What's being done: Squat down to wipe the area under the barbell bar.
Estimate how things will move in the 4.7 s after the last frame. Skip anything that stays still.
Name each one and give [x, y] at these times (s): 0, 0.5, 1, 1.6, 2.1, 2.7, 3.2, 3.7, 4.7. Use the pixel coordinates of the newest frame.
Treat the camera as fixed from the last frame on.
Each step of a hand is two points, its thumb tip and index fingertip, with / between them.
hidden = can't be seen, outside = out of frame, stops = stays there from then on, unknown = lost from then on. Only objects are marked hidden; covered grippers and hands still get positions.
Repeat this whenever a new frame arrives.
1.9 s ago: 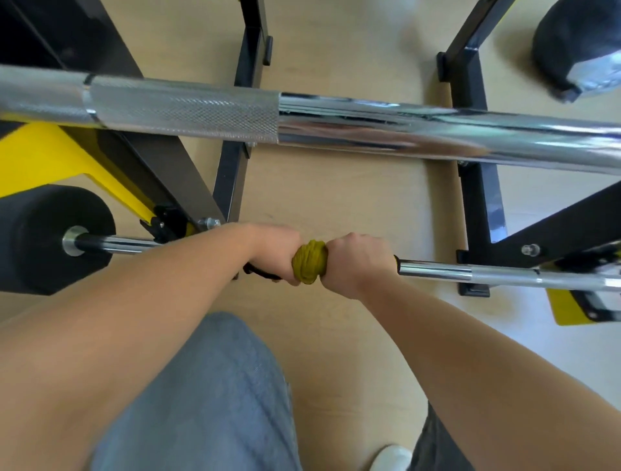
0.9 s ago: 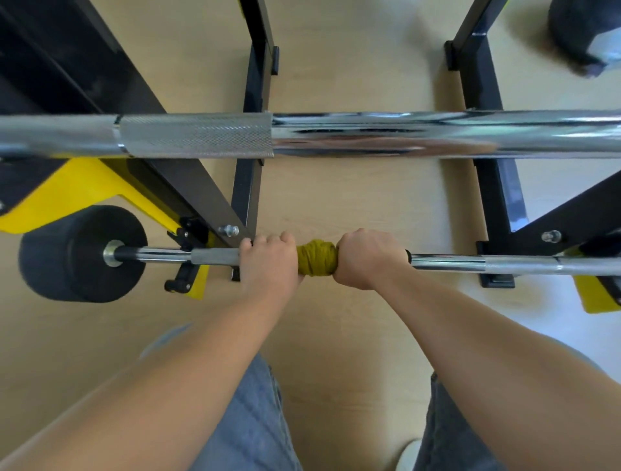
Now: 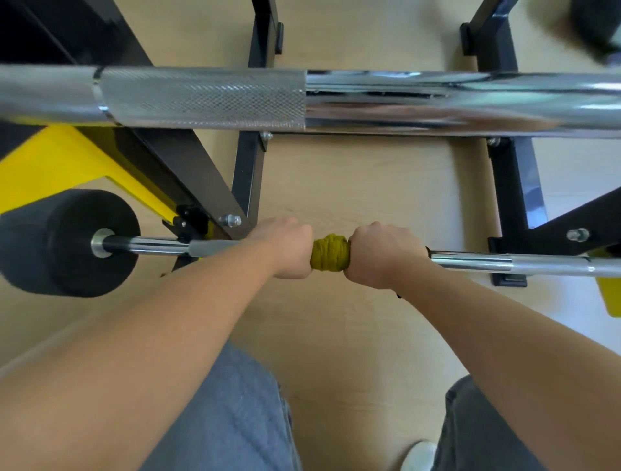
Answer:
yellow towel with black trim: [330, 253] [328, 252] [266, 251] [268, 249] [268, 247] [218, 260] [207, 250] [209, 249] [151, 240]
left hand: [306, 262]/[298, 258] [305, 253]/[305, 247] [255, 242]/[251, 239] [257, 244]/[248, 250] [254, 241]/[247, 251] [193, 266]/[199, 232] [178, 263]/[182, 265] [182, 263]/[186, 265] [103, 236]/[96, 223]
right hand: [357, 258]/[360, 258] [358, 259]/[361, 259] [282, 275]/[286, 268] [279, 284]/[283, 273] [287, 269]/[289, 265] [241, 255]/[238, 246] [223, 248]/[229, 249] [216, 254]/[225, 250] [193, 274]/[185, 242]

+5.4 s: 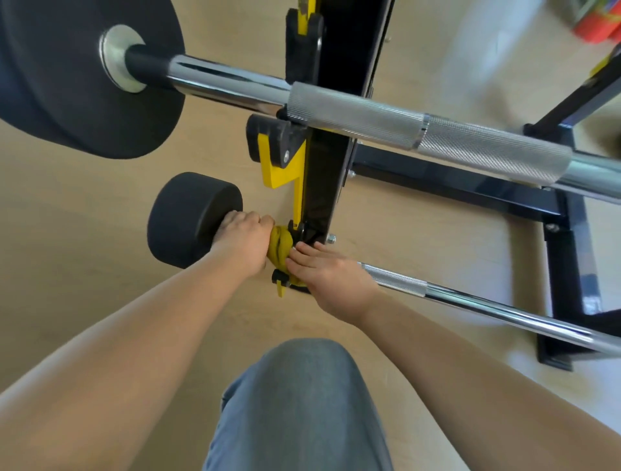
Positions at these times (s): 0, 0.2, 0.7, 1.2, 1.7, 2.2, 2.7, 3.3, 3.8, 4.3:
yellow towel with black trim: [281, 249] [287, 253] [287, 252] [297, 254] [395, 285] [511, 317] outside outside outside outside
left hand: [258, 252]/[269, 220] [255, 263]/[270, 214] [257, 248]/[262, 240] [262, 254]/[272, 241] [363, 283]/[362, 272] [465, 310]/[472, 282] [599, 372]/outside outside outside outside
right hand: [313, 277]/[287, 255] [320, 267]/[303, 235] [317, 267]/[302, 235] [341, 268]/[323, 234] [438, 293]/[429, 286] [581, 338]/[560, 327] outside outside outside outside

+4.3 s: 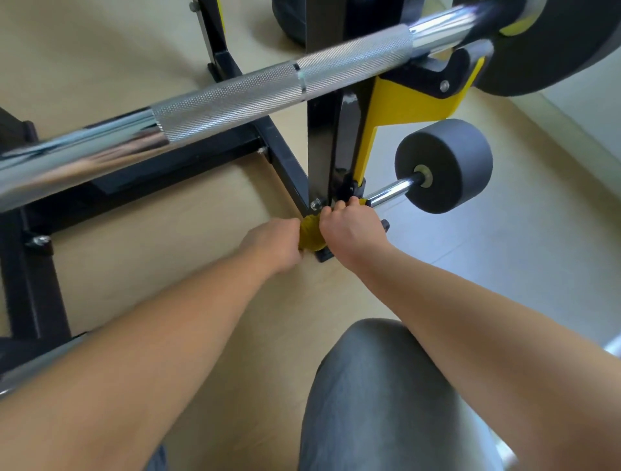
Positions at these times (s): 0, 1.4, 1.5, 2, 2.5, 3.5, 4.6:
yellow towel with black trim: [311, 233] [318, 229] [321, 230] [319, 229] [317, 228] [322, 231] [381, 203]
left hand: [301, 249]/[298, 240] [300, 244]/[303, 232] [299, 244]/[303, 230] [304, 239]/[303, 235] [309, 236]/[308, 235] [317, 242]/[314, 219] [370, 225]/[370, 198]
right hand: [337, 240]/[336, 211] [332, 227]/[334, 217] [333, 226]/[336, 216] [334, 235]/[326, 220] [333, 231]/[329, 216] [348, 230]/[341, 217] [413, 197]/[401, 175]

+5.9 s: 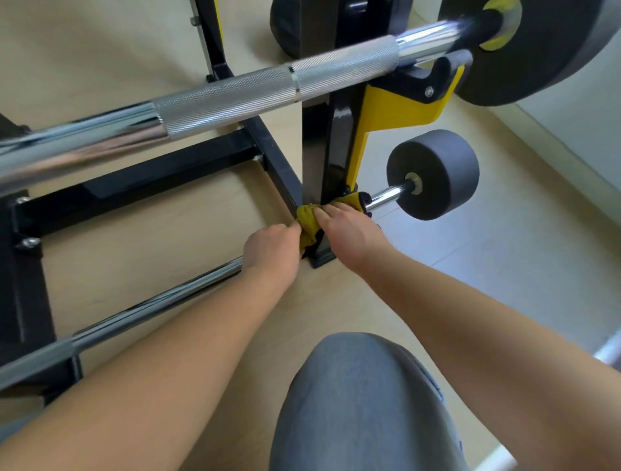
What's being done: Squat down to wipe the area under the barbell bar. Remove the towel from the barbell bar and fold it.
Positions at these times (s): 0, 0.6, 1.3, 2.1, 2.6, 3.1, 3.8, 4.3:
yellow towel with black trim: [310, 223] [303, 217] [198, 264] [167, 282] [174, 341] hidden hidden hidden
left hand: [302, 242]/[294, 234] [288, 239]/[288, 229] [180, 297]/[182, 279] [165, 306]/[165, 305] [135, 342]/[156, 294] unknown
right hand: [326, 235]/[317, 212] [321, 234]/[315, 220] [199, 284]/[190, 285] [180, 304]/[174, 299] [191, 338]/[176, 322] unknown

